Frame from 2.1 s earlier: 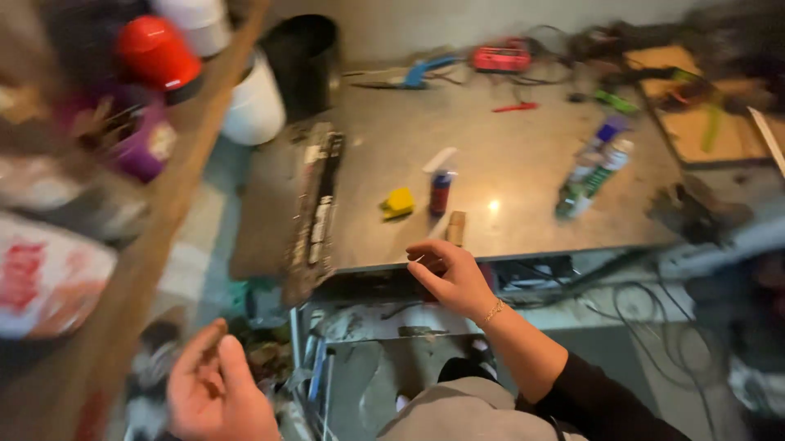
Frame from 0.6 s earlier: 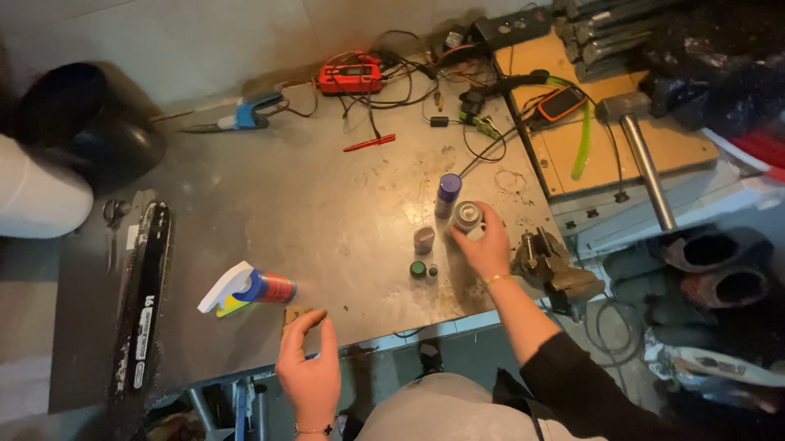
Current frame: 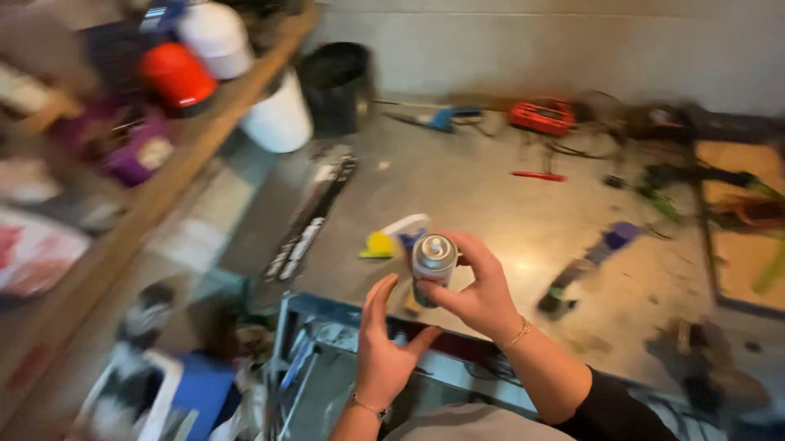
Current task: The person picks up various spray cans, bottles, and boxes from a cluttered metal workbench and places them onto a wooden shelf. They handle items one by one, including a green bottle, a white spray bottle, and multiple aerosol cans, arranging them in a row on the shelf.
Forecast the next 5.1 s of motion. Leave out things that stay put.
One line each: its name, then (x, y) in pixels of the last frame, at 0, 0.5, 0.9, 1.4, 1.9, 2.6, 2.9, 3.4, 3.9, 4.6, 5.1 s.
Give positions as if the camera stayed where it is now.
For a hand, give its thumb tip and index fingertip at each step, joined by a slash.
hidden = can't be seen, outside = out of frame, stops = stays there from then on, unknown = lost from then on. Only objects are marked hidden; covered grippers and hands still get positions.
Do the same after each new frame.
small green and white Soma Fix aerosol can: (432, 267) (62, 428) outside outside outside outside outside stops
left hand: (434, 326)/(394, 280) (174, 411)/(130, 382) outside outside outside outside outside (46, 402)/(43, 401) (254, 359)/(254, 351) (426, 294)/(426, 285) (442, 288)/(440, 278)
right hand: (424, 284)/(432, 241) (109, 421)/(101, 369) outside outside outside outside (22, 376)/(17, 359) (168, 359)/(168, 342) (327, 328)/(331, 311) (612, 246)/(645, 239) (596, 251)/(616, 243)

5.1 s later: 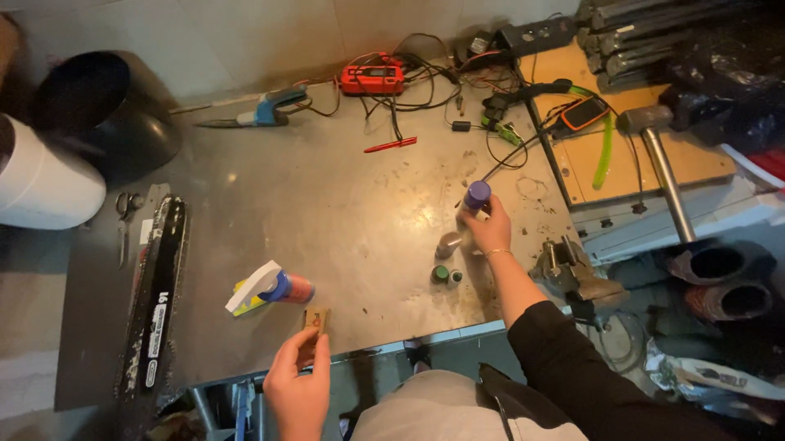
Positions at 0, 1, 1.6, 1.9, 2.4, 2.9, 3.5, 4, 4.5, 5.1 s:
purple-capped aerosol can: (473, 205) outside outside outside outside outside outside stops
left hand: (321, 342)/(315, 332) outside outside outside outside outside outside outside (331, 352)/(318, 351) (309, 293)/(256, 301)
right hand: (463, 212)/(477, 195) outside outside outside outside outside outside (235, 407)/(230, 383) (450, 253)/(464, 225) (453, 258)/(459, 225)

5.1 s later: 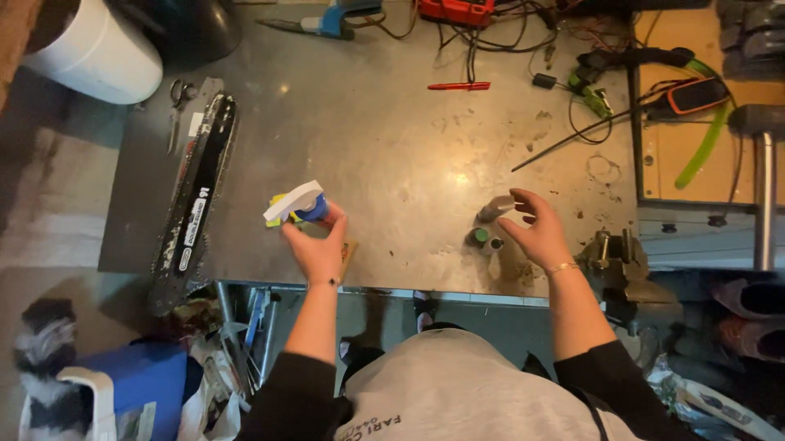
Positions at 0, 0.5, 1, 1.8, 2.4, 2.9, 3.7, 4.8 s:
blue spray bottle with white trigger: (312, 208) (292, 206) (166, 264) outside outside outside outside hidden
left hand: (345, 222)/(293, 217) (317, 206)/(283, 207) (172, 275)/(111, 270) outside outside outside outside (191, 383)/(182, 384)
right hand: (499, 222)/(514, 190) (486, 190)/(498, 161) (220, 319)/(198, 255) outside outside outside outside (288, 343)/(287, 316)

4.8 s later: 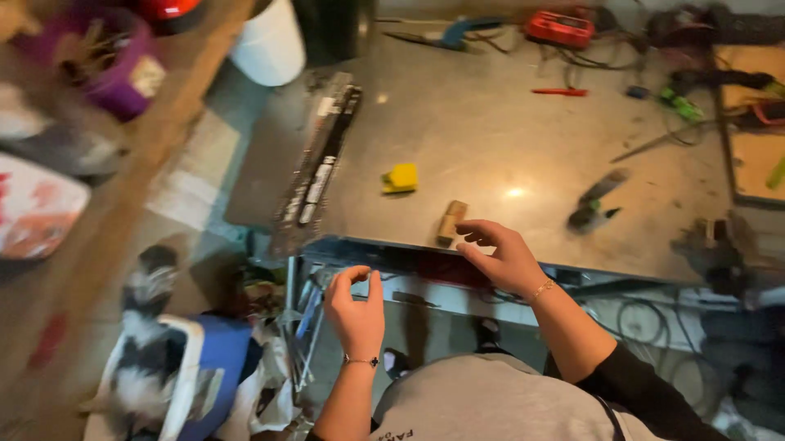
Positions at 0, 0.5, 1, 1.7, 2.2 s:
small bottle with round green cap: (583, 218) (583, 218) (581, 213) (596, 231) (581, 231)
small white glue bottle with green nozzle: (602, 219) (602, 219) (605, 216) (606, 202) (575, 197)
left hand: (369, 274)/(364, 271) (527, 244)/(523, 238) (582, 227)/(576, 203) (608, 240)/(599, 223) (600, 239)/(588, 221)
right hand: (459, 247)/(457, 226) (626, 213)/(632, 199) (594, 224)/(605, 207) (595, 213)/(604, 198) (611, 187)/(624, 179)

